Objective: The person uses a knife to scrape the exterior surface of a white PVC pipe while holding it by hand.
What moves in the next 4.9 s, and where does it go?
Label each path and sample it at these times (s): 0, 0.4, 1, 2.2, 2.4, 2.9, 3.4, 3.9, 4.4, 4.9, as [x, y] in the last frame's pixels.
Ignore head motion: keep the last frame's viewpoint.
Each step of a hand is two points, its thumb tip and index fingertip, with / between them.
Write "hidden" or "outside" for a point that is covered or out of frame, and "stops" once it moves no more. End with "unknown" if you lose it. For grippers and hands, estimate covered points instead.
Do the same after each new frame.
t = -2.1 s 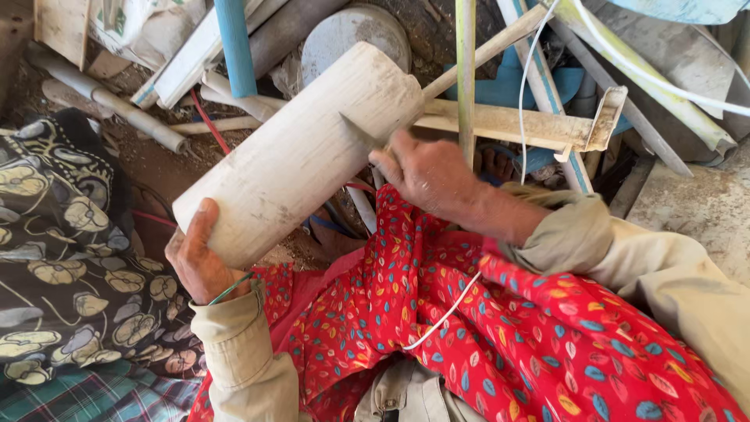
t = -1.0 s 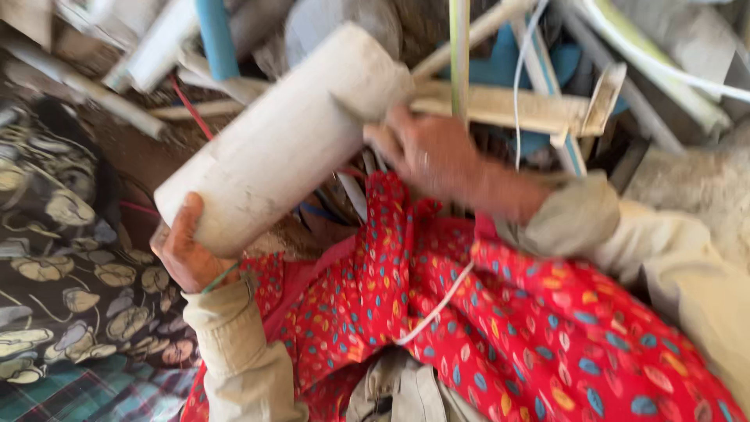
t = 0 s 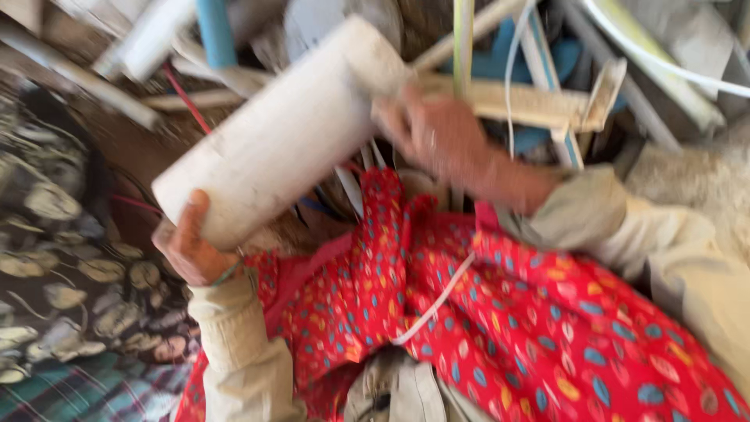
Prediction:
wide white PVC pipe: [281, 132] [269, 147] [274, 152] [277, 153] [280, 142] [279, 146] [280, 154] [281, 145] [304, 147] [321, 129]
small knife: [375, 96] [378, 79] [376, 95] [396, 86] [361, 129] [393, 75] [371, 107] [352, 127] [392, 96] [329, 176]
left hand: [234, 212]/[201, 193] [209, 220]/[202, 206] [208, 218]/[209, 199] [213, 224]/[208, 209] [210, 224]/[203, 204] [203, 226]/[195, 213] [198, 220]/[205, 205] [180, 217]/[203, 192] [201, 211]/[222, 189] [229, 209]/[252, 190]
right hand: [384, 109]/[413, 106] [371, 101]/[398, 107] [380, 102]/[406, 107] [389, 101]/[415, 110] [371, 146]/[395, 142] [386, 91]/[410, 103] [377, 120]/[400, 127] [371, 131]/[394, 125] [392, 107]/[413, 107] [339, 181]/[356, 166]

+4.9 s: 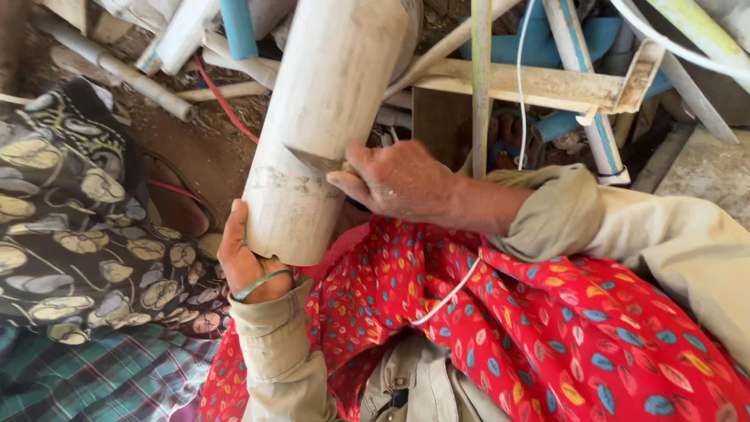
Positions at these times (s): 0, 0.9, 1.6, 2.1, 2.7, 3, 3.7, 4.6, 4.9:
wide white PVC pipe: [323, 117] [322, 131] [301, 146] [309, 152] [303, 144] [303, 142] [304, 143] [304, 155] [304, 155]
small knife: [333, 166] [362, 103] [342, 134] [372, 73] [350, 108] [336, 164] [335, 181] [377, 111] [380, 111]
left hand: [236, 203]/[258, 183] [246, 218]/[266, 186] [197, 213]/[241, 182] [203, 215]/[248, 181] [200, 225]/[248, 190] [200, 222]/[248, 188] [199, 224]/[250, 185] [195, 223]/[245, 183] [192, 223]/[246, 183]
right hand: [343, 171]/[360, 154] [378, 133]/[385, 118] [367, 163]/[371, 156] [372, 123]/[384, 118] [370, 144]/[371, 130] [365, 159]/[370, 148] [363, 169]/[369, 151] [370, 139]/[390, 99] [371, 145]/[388, 112]

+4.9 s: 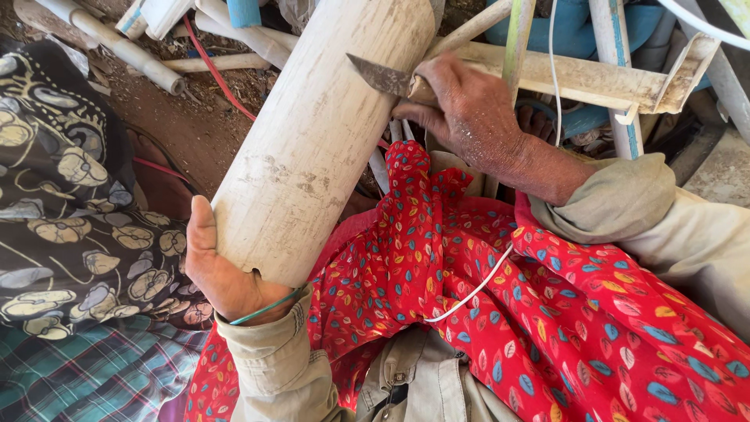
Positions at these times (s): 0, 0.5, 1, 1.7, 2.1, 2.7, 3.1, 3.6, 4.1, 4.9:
wide white PVC pipe: [321, 131] [319, 117] [324, 120] [324, 148] [306, 148] [314, 128] [316, 122] [314, 117] [323, 105] [366, 112]
small knife: [408, 86] [362, 165] [412, 14] [416, 48] [421, 11] [380, 84] [400, 15] [365, 100] [383, 128] [411, 172]
left hand: [193, 202]/[254, 159] [198, 195]/[253, 156] [202, 202]/[251, 159] [226, 203]/[246, 185] [251, 219]/[251, 202] [216, 197]/[251, 164] [216, 200]/[253, 170] [215, 196]/[258, 165] [223, 189]/[265, 158] [266, 143]/[301, 109]
right hand: [395, 124]/[417, 87] [384, 158]/[380, 128] [398, 75]/[397, 61] [410, 82]/[430, 105] [404, 45]/[430, 51] [387, 111]/[406, 97] [391, 73]/[386, 55] [382, 96]/[401, 101] [394, 130]/[407, 113] [419, 187]/[432, 164]

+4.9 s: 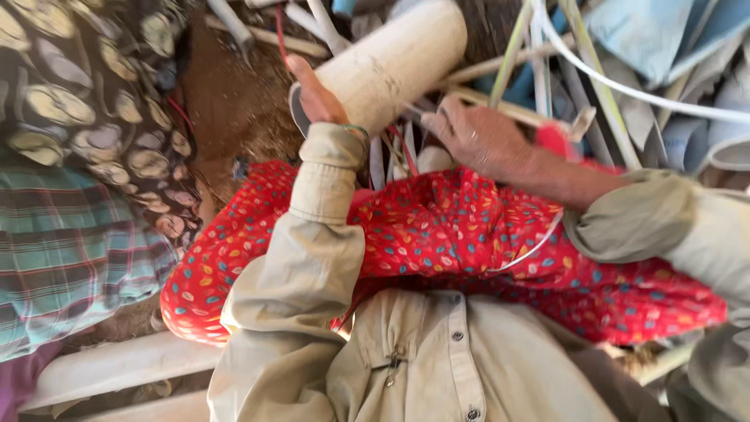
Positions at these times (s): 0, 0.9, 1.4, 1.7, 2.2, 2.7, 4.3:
wide white PVC pipe: [381, 70] [361, 46] [362, 46] [348, 56] [344, 56] [351, 42] [347, 60]
small knife: [418, 115] [410, 70] [433, 34] [411, 36] [400, 39] [396, 37] hidden
left hand: [282, 52]/[321, 47] [294, 53]/[310, 33] [273, 40]/[301, 17] [236, 34]/outside [240, 53]/outside [271, 33]/[303, 23] [321, 53]/[314, 27]
right hand: [423, 128]/[436, 116] [422, 95]/[418, 84] [441, 34]/[431, 76] [420, 46]/[420, 60] [410, 51]/[417, 54] [414, 51]/[419, 83] [423, 51]/[424, 43]

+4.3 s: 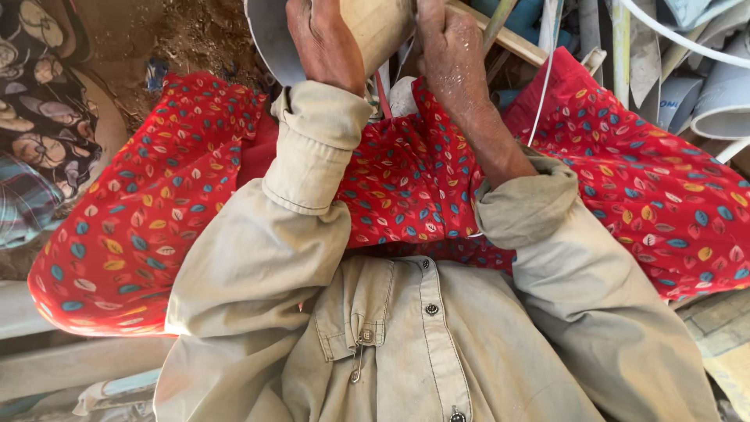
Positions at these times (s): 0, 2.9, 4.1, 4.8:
wide white PVC pipe: [357, 14] [339, 25] outside [367, 8]
small knife: hidden [395, 28] [387, 28] [404, 9]
right hand: [430, 25]/[432, 18] [398, 53]/[386, 65] [397, 39]/[398, 64] outside

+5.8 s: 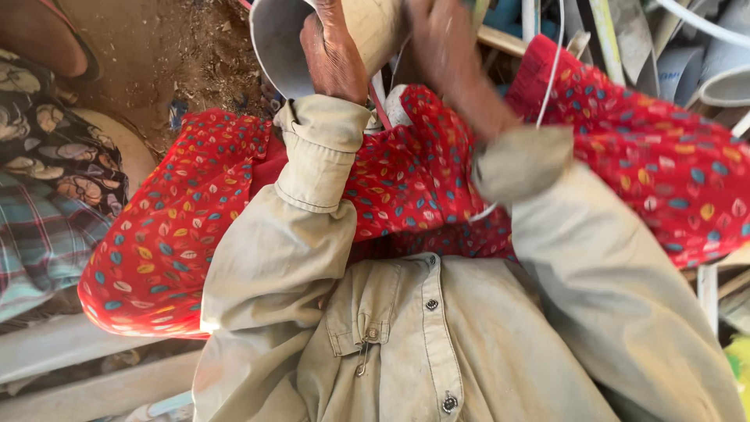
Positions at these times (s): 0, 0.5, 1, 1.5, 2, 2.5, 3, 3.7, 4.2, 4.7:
wide white PVC pipe: [357, 18] [352, 24] [349, 2] [344, 28] [342, 23] [386, 7] [384, 36] [407, 20] [412, 8] outside
small knife: [385, 2] [382, 1] outside [381, 11] [383, 21] [409, 19] [451, 34] [421, 74] [404, 48] [414, 42]
left hand: outside [327, 17]/outside [316, 17]/outside [308, 10]/[317, 12] outside outside outside/[348, 12] outside outside outside
right hand: [419, 37]/[407, 2] [411, 16]/[417, 36] [407, 28]/[406, 27] [411, 6]/[415, 14] [401, 49]/[402, 23] [420, 32]/[413, 46] [438, 53]/[452, 47] [415, 91]/[429, 81] [389, 96]/[411, 64] [402, 77]/[403, 71]

